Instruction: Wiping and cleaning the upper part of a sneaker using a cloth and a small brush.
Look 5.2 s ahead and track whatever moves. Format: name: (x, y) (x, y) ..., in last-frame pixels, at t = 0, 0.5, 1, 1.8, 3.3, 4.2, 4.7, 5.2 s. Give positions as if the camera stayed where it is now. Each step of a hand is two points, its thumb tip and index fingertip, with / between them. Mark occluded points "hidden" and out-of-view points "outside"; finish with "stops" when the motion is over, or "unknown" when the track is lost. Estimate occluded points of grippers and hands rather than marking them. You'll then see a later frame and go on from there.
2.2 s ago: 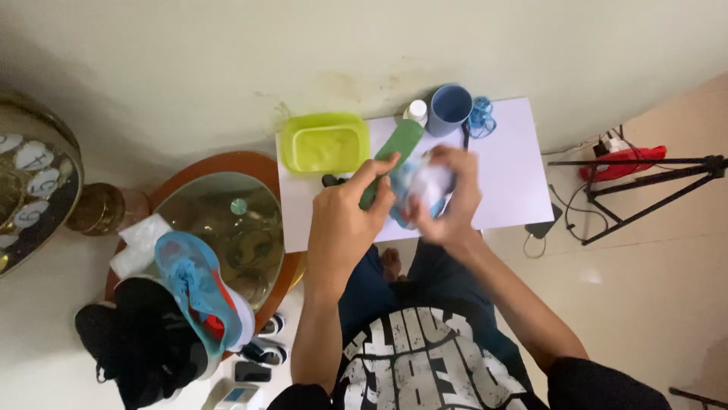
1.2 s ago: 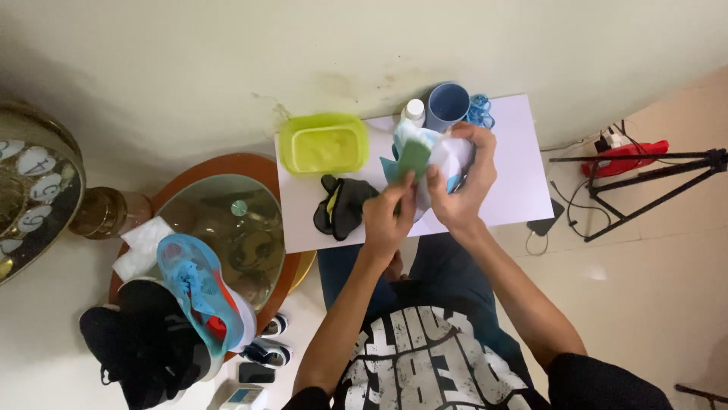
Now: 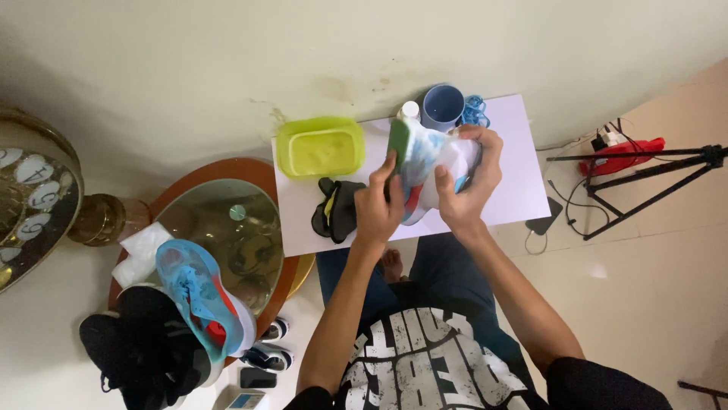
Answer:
light blue and white sneaker: (432, 165) (432, 165) (428, 154) (425, 177) (413, 191) (418, 178) (413, 189) (420, 183)
green scrub brush: (397, 156) (395, 158) (405, 189) (402, 141) (384, 159) (384, 157) (385, 155) (394, 161)
left hand: (395, 176)/(395, 153) (394, 182)/(393, 159) (406, 207)/(405, 193) (398, 165)/(406, 139) (372, 181)/(388, 149) (372, 182)/(388, 151) (373, 176)/(391, 146) (378, 182)/(398, 155)
right hand: (441, 165)/(468, 133) (442, 169)/(468, 134) (435, 154)/(461, 124) (407, 177)/(439, 140) (403, 202)/(429, 163) (423, 178)/(450, 142) (397, 198)/(428, 157) (407, 184)/(435, 146)

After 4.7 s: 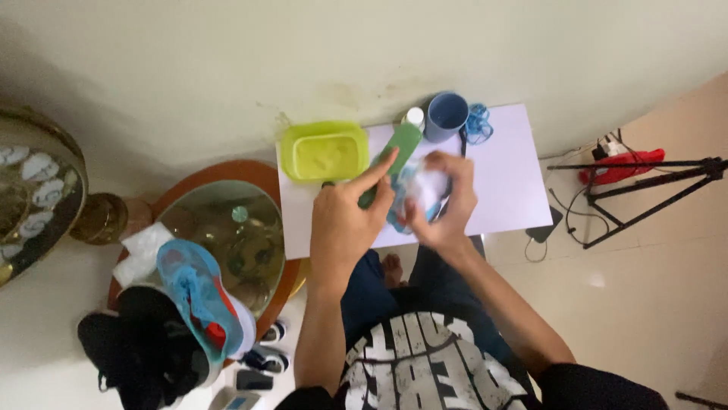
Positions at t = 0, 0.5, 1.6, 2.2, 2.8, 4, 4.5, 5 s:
light blue and white sneaker: (419, 194) (426, 188) (427, 177) (419, 191) (420, 183) (412, 191) (417, 182) (414, 192)
right hand: (403, 202)/(434, 163) (413, 189)/(441, 152) (422, 170)/(447, 136) (409, 189)/(434, 151) (421, 177)/(444, 143) (401, 184)/(428, 149) (410, 177)/(437, 140) (401, 192)/(424, 155)

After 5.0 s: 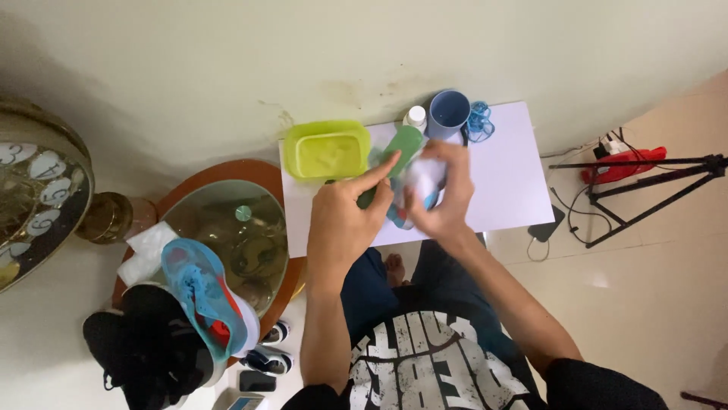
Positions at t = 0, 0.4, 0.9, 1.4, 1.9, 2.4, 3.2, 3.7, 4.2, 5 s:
light blue and white sneaker: (416, 186) (418, 176) (427, 175) (429, 165) (428, 163) (435, 155) (434, 157) (436, 157) (435, 158) (427, 156)
green scrub brush: (392, 162) (387, 160) (399, 153) (399, 173) (396, 160) (409, 193) (404, 192) (399, 198) (398, 191) (395, 198)
left hand: (380, 183)/(399, 157) (374, 183)/(391, 152) (394, 175)/(403, 144) (419, 187)/(429, 163) (391, 183)/(386, 143) (401, 204)/(404, 229) (398, 200)/(401, 222) (390, 208)/(395, 230) (393, 198)/(390, 222) (384, 208)/(391, 227)
right hand: (403, 186)/(426, 150) (417, 170)/(443, 135) (420, 176)/(445, 140) (426, 166)/(452, 134) (431, 158)/(453, 127) (450, 147)/(472, 121) (448, 148)/(471, 123) (457, 146)/(476, 121) (448, 146)/(470, 123) (427, 165)/(452, 113)

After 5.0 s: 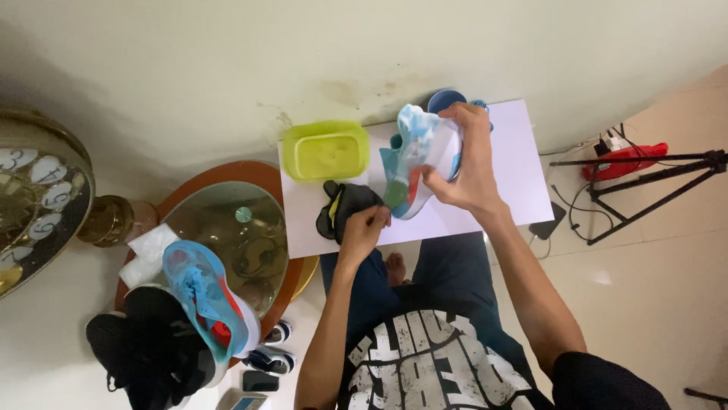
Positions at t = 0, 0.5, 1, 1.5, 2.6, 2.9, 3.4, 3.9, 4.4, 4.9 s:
light blue and white sneaker: (422, 156) (433, 154) (434, 154) (438, 150) (432, 152) (428, 152) (434, 149) (431, 147) (435, 155) (419, 174)
green scrub brush: (392, 198) (398, 179) (407, 179) (412, 187) (420, 196) (432, 137) (431, 155) (429, 167) (413, 173) (403, 160)
left hand: (381, 209)/(389, 228) (390, 190)/(394, 223) (403, 191)/(404, 221) (405, 195)/(411, 221) (411, 204)/(413, 227) (425, 155)/(430, 193) (428, 169)/(432, 201) (423, 178)/(427, 209) (407, 192)/(413, 225) (391, 179)/(385, 227)
right hand: (421, 165)/(446, 113) (436, 163)/(455, 112) (443, 164)/(453, 115) (451, 163)/(455, 111) (446, 166)/(450, 112) (444, 161)/(447, 112) (453, 144)/(452, 109) (468, 116)/(453, 105) (450, 146)/(456, 113) (418, 179)/(433, 141)

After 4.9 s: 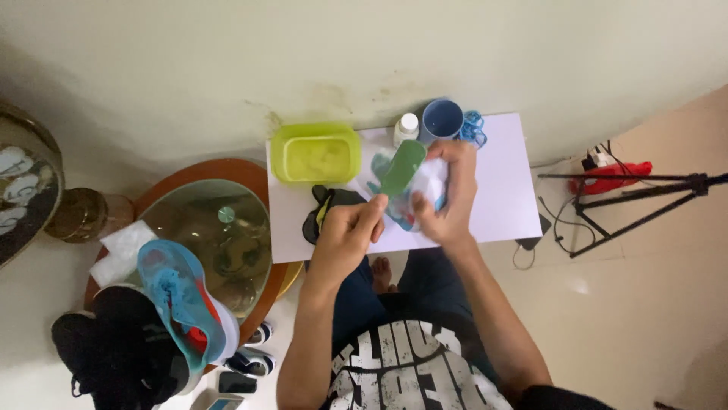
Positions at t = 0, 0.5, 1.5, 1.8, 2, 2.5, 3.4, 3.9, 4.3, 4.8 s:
light blue and white sneaker: (414, 191) (409, 203) (415, 194) (424, 174) (423, 175) (427, 176) (432, 166) stops
green scrub brush: (398, 177) (399, 172) (383, 171) (396, 193) (396, 199) (398, 200) (417, 188) (417, 179) (410, 191) (404, 204)
left hand: (385, 196)/(376, 246) (381, 190)/(383, 240) (367, 188)/(381, 206) (383, 208)/(388, 232) (388, 203)/(393, 222) (389, 207)/(396, 227) (408, 200)/(409, 222) (402, 183)/(403, 209) (396, 196)/(397, 218) (393, 214)/(393, 235)
right hand: (412, 197)/(430, 157) (399, 215)/(420, 175) (414, 191)/(439, 161) (434, 165)/(456, 139) (435, 167)/(455, 139) (439, 167)/(459, 138) (446, 154)/(465, 127) (452, 142)/(469, 120) stops

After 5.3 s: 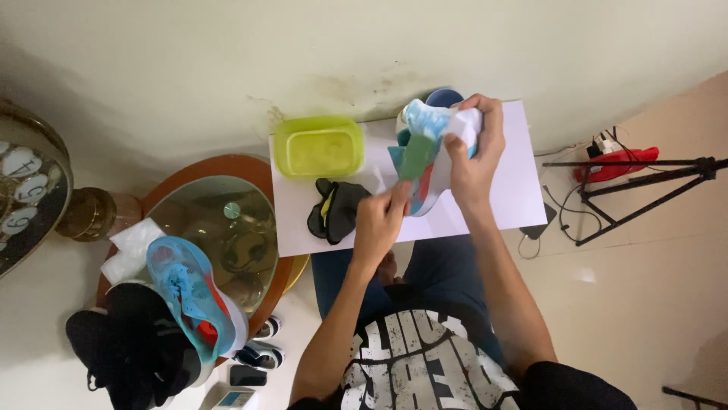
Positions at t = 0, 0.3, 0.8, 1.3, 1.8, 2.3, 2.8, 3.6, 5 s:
light blue and white sneaker: (436, 150) (436, 155) (437, 159) (436, 164) (434, 166) (434, 170) (429, 172) stops
green scrub brush: (413, 164) (420, 162) (423, 189) (415, 186) (402, 175) (395, 171) (392, 152) (391, 167) (390, 153)
left hand: (407, 184)/(406, 220) (413, 178)/(411, 217) (413, 204)/(409, 240) (407, 197)/(402, 239) (395, 192)/(395, 236) (385, 185)/(388, 233) (376, 163)/(372, 211) (378, 173)/(383, 216) (381, 169)/(394, 210)
right hand: (447, 134)/(463, 107) (448, 145)/(465, 114) (472, 140)/(471, 115) (443, 157)/(463, 126) (438, 154)/(460, 125) (443, 161)/(462, 128) (443, 169)/(460, 131) (432, 169)/(453, 134) (435, 169)/(451, 135)

